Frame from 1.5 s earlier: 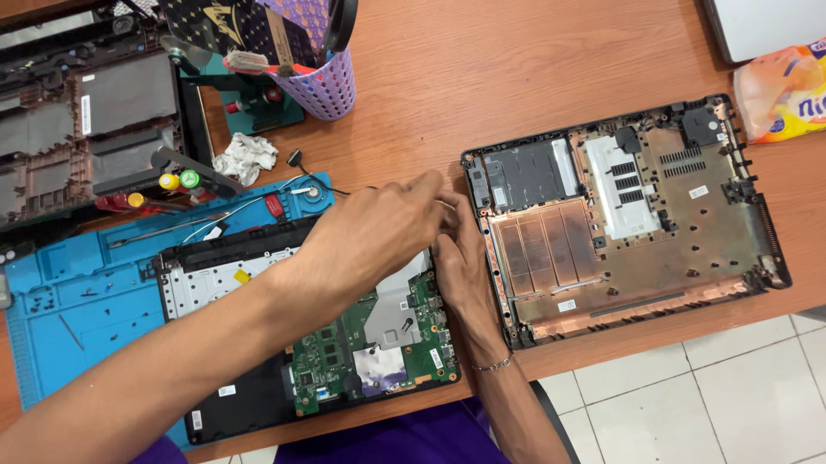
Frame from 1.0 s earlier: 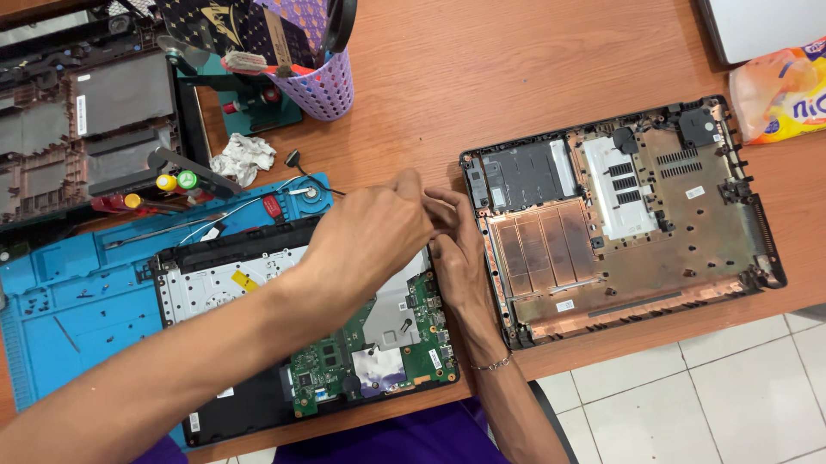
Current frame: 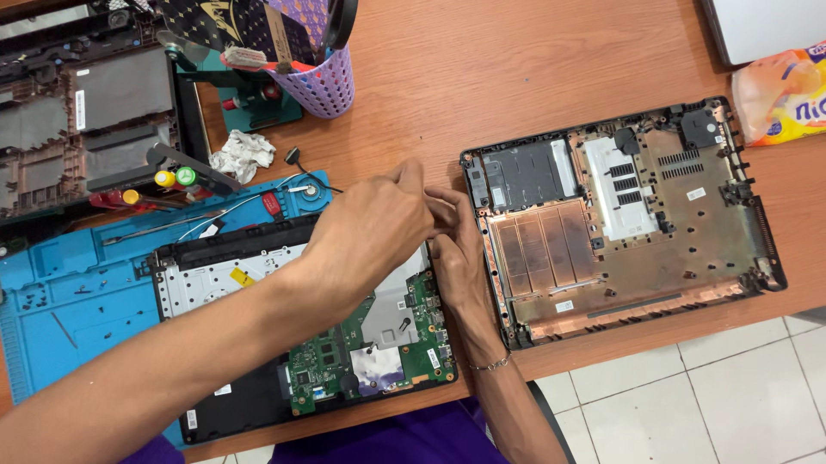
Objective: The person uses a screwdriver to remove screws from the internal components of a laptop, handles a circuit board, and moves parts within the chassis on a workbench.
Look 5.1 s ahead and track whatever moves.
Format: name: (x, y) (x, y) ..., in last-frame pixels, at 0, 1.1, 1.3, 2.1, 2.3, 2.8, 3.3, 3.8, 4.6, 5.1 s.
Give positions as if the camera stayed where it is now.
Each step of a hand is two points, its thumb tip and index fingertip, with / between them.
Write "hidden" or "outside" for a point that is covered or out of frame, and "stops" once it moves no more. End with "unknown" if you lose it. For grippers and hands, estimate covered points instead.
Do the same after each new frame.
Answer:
left hand: (409, 216)/(395, 196) (416, 215)/(400, 194) (412, 226)/(403, 210) (401, 219)/(392, 201) (408, 230)/(407, 207) (414, 227)/(393, 200) (414, 228)/(390, 202) (397, 221)/(392, 206) (364, 225)/(385, 202) (411, 223)/(419, 200)

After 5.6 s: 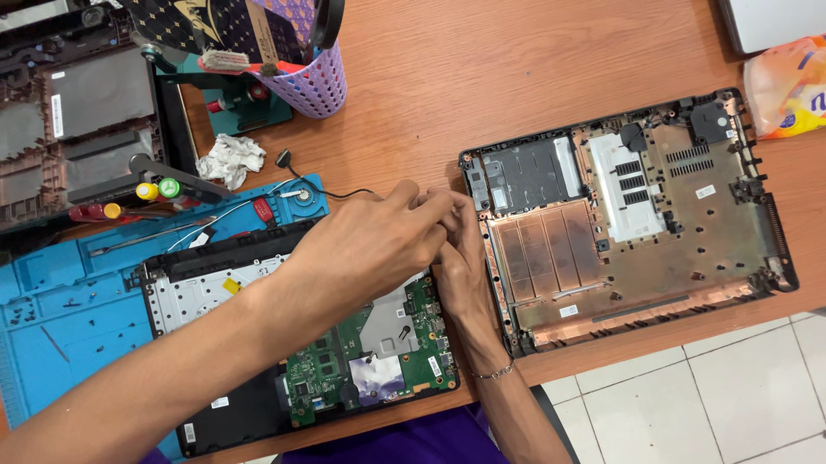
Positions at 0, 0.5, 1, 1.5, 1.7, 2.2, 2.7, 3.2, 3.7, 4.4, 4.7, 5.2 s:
lime green precision screwdriver: hidden hidden hidden hidden hidden hidden hidden hidden hidden (304, 256) (189, 314) (87, 393)
left hand: (403, 241)/(413, 219) (393, 221)/(389, 206) (367, 226)/(375, 208) (396, 224)/(393, 210) (406, 230)/(406, 209) (389, 217)/(380, 210) (413, 220)/(401, 204) (402, 226)/(399, 210) (392, 228)/(391, 213) (292, 270)/(282, 246) (176, 329)/(168, 317) (75, 409)/(76, 400)
right hand: (437, 240)/(434, 195) (436, 247)/(434, 193) (434, 243)/(433, 194) (432, 226)/(435, 188) (429, 219)/(435, 190) (425, 213)/(436, 188) (413, 220)/(438, 184) (406, 214)/(425, 191) (414, 212)/(424, 190) (408, 219)/(421, 189) (405, 224)/(421, 189) (348, 255)/(351, 219)

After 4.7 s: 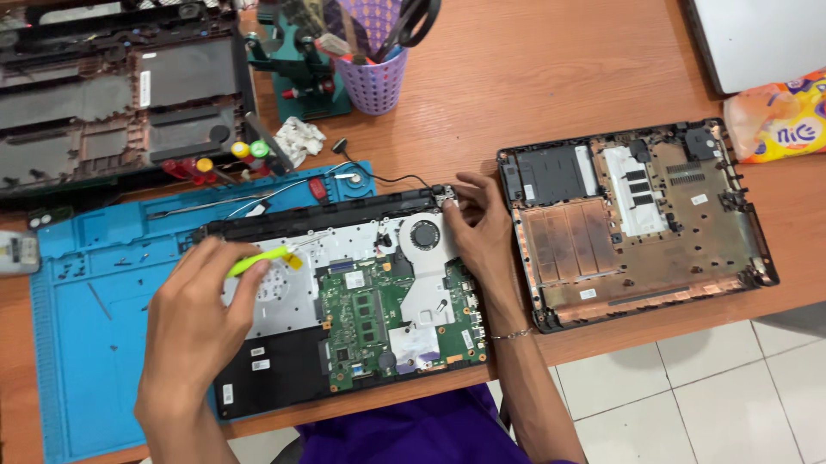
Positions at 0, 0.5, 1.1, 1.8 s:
lime green precision screwdriver: (274, 254) (140, 344) (106, 360) (100, 322)
left hand: (263, 265)/(254, 256) (129, 356)/(126, 352) (99, 376)/(100, 369) (93, 334)/(97, 327)
right hand: (446, 205)/(461, 177) (405, 221)/(412, 188) (199, 290)/(196, 273) (173, 282)/(167, 266)

